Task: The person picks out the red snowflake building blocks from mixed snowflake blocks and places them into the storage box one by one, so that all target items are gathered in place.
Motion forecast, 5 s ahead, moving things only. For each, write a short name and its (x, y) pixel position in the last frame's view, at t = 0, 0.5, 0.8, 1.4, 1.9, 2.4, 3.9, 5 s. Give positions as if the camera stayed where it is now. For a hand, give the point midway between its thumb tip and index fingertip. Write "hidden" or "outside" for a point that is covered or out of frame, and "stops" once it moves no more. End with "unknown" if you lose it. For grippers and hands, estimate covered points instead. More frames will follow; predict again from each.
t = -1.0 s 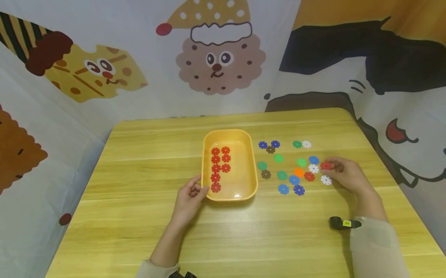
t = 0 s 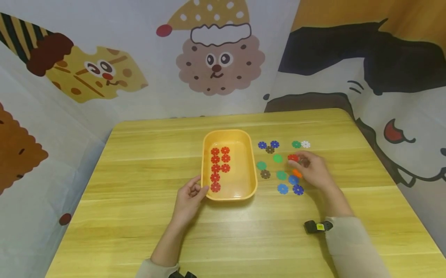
red snowflake block: (293, 158) (264, 160) (253, 160) (232, 165) (227, 173) (226, 177) stops
right hand: (292, 159) (263, 161) (252, 161) (231, 168) (226, 178) (225, 179) (274, 158) (305, 171)

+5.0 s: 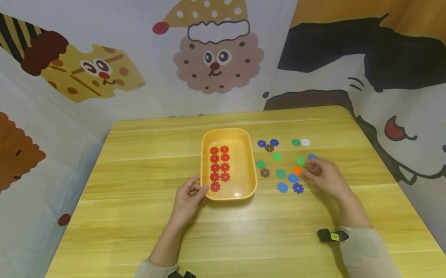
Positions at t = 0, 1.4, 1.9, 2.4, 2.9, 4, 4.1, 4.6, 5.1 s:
red snowflake block: hidden (311, 175) (310, 174) (291, 167) (273, 167) (239, 169) (237, 169) (226, 178) (226, 185)
right hand: (305, 170) (311, 178) (307, 177) (288, 170) (271, 170) (237, 172) (235, 173) (224, 182) (225, 190)

